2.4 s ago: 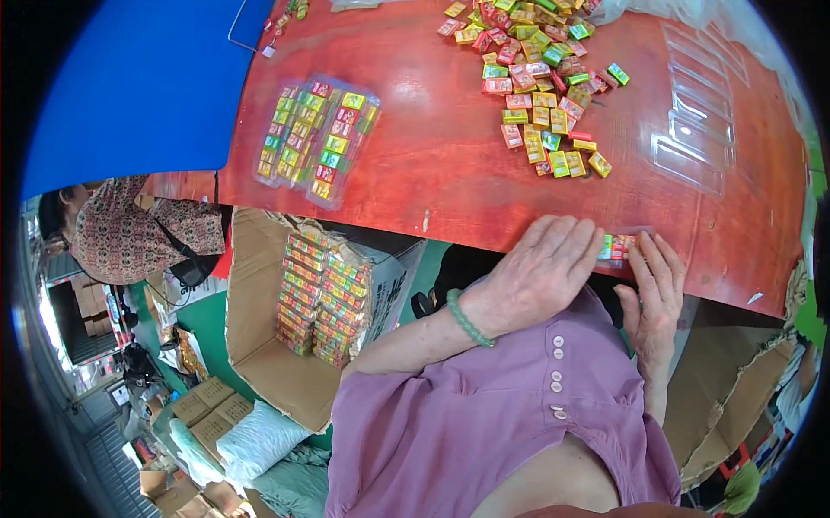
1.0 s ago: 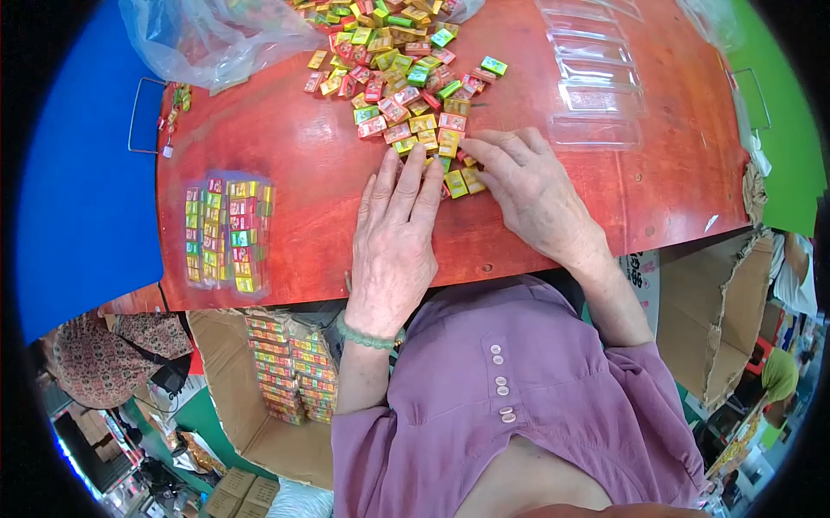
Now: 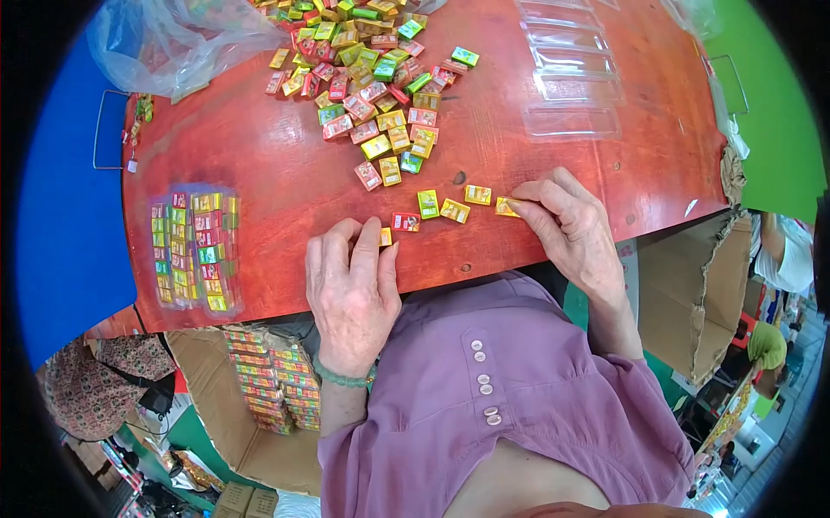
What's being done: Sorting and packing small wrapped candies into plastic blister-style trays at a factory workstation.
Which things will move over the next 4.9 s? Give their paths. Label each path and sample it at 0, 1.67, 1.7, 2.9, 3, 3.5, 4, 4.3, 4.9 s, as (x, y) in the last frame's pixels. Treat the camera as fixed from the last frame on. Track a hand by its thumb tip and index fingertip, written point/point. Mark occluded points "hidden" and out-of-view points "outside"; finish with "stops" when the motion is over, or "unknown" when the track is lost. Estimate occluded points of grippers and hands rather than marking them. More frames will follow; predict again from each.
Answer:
row of yellow and red candies: (451, 210) (462, 219) (463, 218) (453, 216) (455, 216) (462, 212) (454, 215) (453, 212) (439, 197)
left hand: (384, 251)/(373, 221) (450, 268)/(447, 233) (450, 269)/(450, 232) (425, 247)/(414, 222) (424, 246)/(414, 213) (429, 250)/(427, 208) (415, 255)/(392, 208) (426, 259)/(420, 213) (400, 240)/(388, 206)
right hand: (521, 207)/(519, 195) (493, 249)/(501, 215) (494, 249)/(502, 216) (486, 228)/(475, 196) (488, 228)/(478, 195) (510, 222)/(504, 191) (480, 231)/(468, 182) (474, 229)/(467, 189) (469, 208)/(463, 173)

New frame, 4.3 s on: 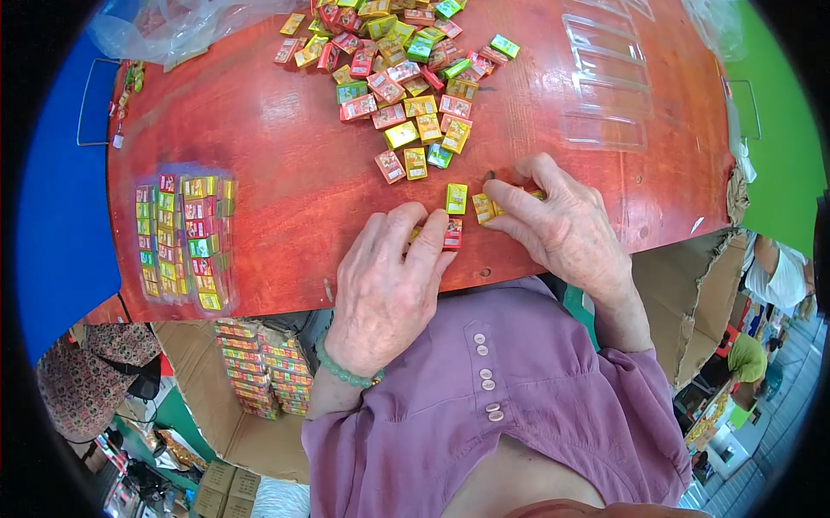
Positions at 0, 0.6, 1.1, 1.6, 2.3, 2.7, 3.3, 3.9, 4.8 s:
row of yellow and red candies: (472, 210) (459, 193) (452, 189) (471, 211) (478, 226) (477, 226) (477, 224) (480, 224) (559, 173)
left hand: (441, 257)/(441, 211) (414, 236)/(407, 200) (420, 234)/(422, 176) (433, 262)/(446, 212) (440, 252)/(459, 207) (445, 257)/(448, 208) (434, 251)/(444, 202) (449, 249)/(453, 204) (529, 187)/(543, 154)
right hand: (492, 229)/(489, 187) (490, 207)/(487, 170) (475, 204)/(470, 165) (492, 218)/(490, 180) (490, 249)/(493, 207) (492, 248)/(492, 206) (496, 253)/(494, 196) (518, 248)/(510, 204) (571, 191)/(576, 159)

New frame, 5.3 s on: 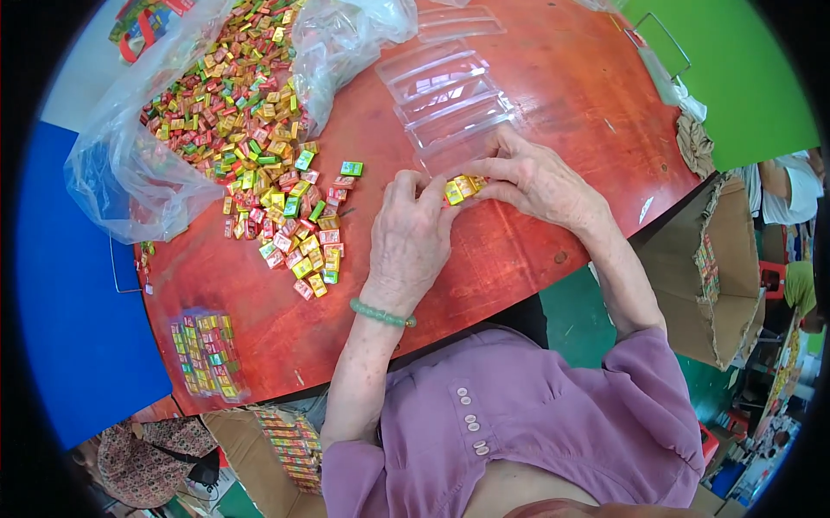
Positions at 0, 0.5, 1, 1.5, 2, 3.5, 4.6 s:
row of yellow and red candies: (463, 188) (460, 187) (461, 187) (460, 188) (456, 189) (364, 321) (256, 350)
clear plastic tray: (469, 183) (463, 188) (463, 188) (462, 190) (457, 191) (365, 323) (255, 351)
left hand: (450, 212)/(441, 182) (447, 249)/(429, 198) (436, 234)/(428, 191) (438, 233)/(428, 196) (439, 237)/(425, 198) (357, 356)/(333, 333) (273, 349)/(238, 342)
right hand: (483, 197)/(469, 170) (488, 231)/(480, 177) (485, 240)/(479, 176) unknown

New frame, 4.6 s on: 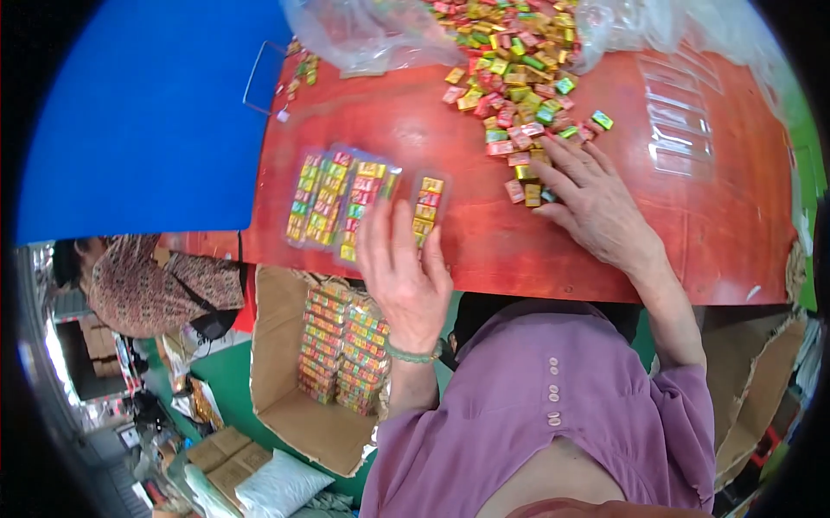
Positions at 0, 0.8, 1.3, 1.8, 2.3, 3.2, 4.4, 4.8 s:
row of yellow, green and red candies: hidden (528, 191) (545, 211) (568, 231) stops
yellow wrapped candy: hidden hidden (554, 197) (576, 207) stops
red wrapped candy: hidden hidden (575, 184) (615, 201) stops
left hand: (430, 233)/(400, 206) (362, 244)/(339, 224) (511, 224)/(514, 185) (537, 249)/(536, 210) (538, 259)/(530, 214) (533, 266)/(533, 229) (543, 270)/(548, 243) (531, 258)/(533, 231)
right hand: (545, 210)/(533, 161) (543, 209)/(536, 159) (559, 247)/(553, 197) (602, 250)/(607, 208) (597, 255)/(606, 226) (611, 264)/(606, 233) (584, 257)/(592, 230) (574, 255)/(594, 220)

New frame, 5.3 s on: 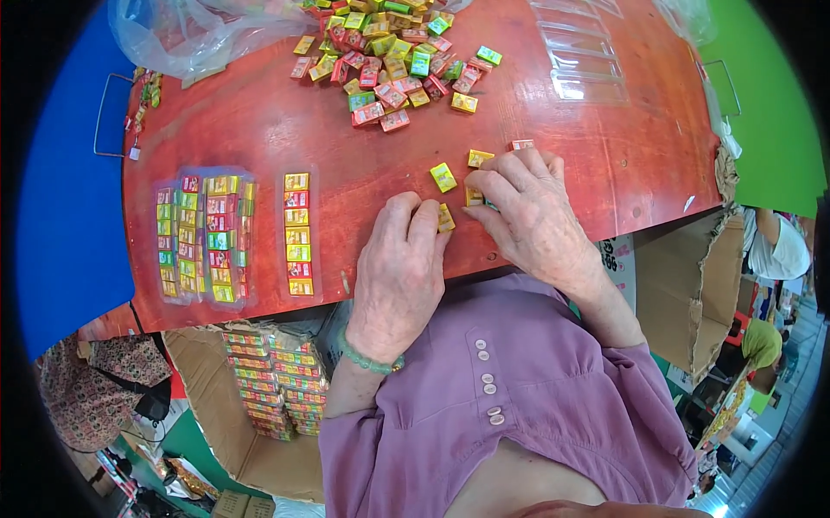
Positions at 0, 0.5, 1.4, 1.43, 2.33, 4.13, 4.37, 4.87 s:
row of yellow, green and red candies: (471, 198) (439, 218) (477, 203) (477, 202) (477, 203) (480, 207) stops
yellow wrapped candy: (480, 159) (478, 160) (475, 161) (474, 163) (550, 193) (423, 151) stops
left hand: (437, 233)/(434, 203) (428, 236)/(421, 205) (446, 230)/(443, 196) (447, 230)/(442, 196) (437, 223)/(440, 187) (456, 227)/(461, 186) (460, 231)/(463, 184) (474, 226)/(475, 183)
right hand: (471, 214)/(471, 183) (446, 200)/(432, 174) (495, 173)/(483, 153) (491, 172)/(479, 153) (547, 208)/(546, 181) (495, 221)/(493, 194) (500, 225)/(501, 186) (506, 227)/(503, 186)

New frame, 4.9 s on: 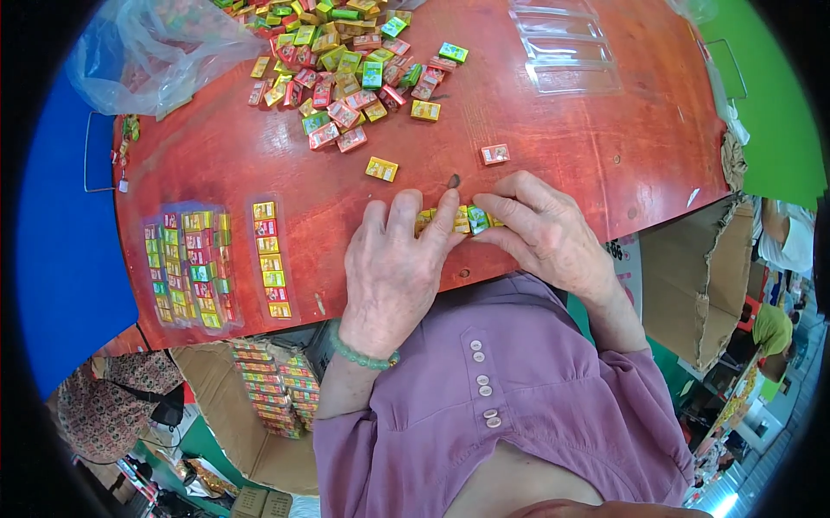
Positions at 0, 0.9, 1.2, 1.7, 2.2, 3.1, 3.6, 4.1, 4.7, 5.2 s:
row of yellow, green and red candies: (462, 220) (456, 216) (460, 221) (458, 226) (574, 98) (565, 81) (564, 79) (553, 82) stops
clear plastic tray: (573, 79) (573, 79) (573, 79) (573, 79) (573, 79) (563, 70) (564, 76) (555, 81) stops
left hand: (451, 240)/(448, 196) (435, 233)/(439, 195) (444, 240)/(443, 199) (452, 241)/(449, 208) (560, 108)/(560, 81) (557, 104)/(551, 61) (555, 115)/(548, 67) (544, 121)/(532, 72) (526, 116)/(529, 70) (524, 116)/(531, 71)
right hand: (484, 241)/(478, 197) (509, 234)/(502, 206) (512, 239)/(505, 197) (489, 243)/(479, 209) (594, 120)/(592, 88) (585, 98)/(584, 72) (576, 129)/(583, 74) (566, 128)/(569, 76) stops

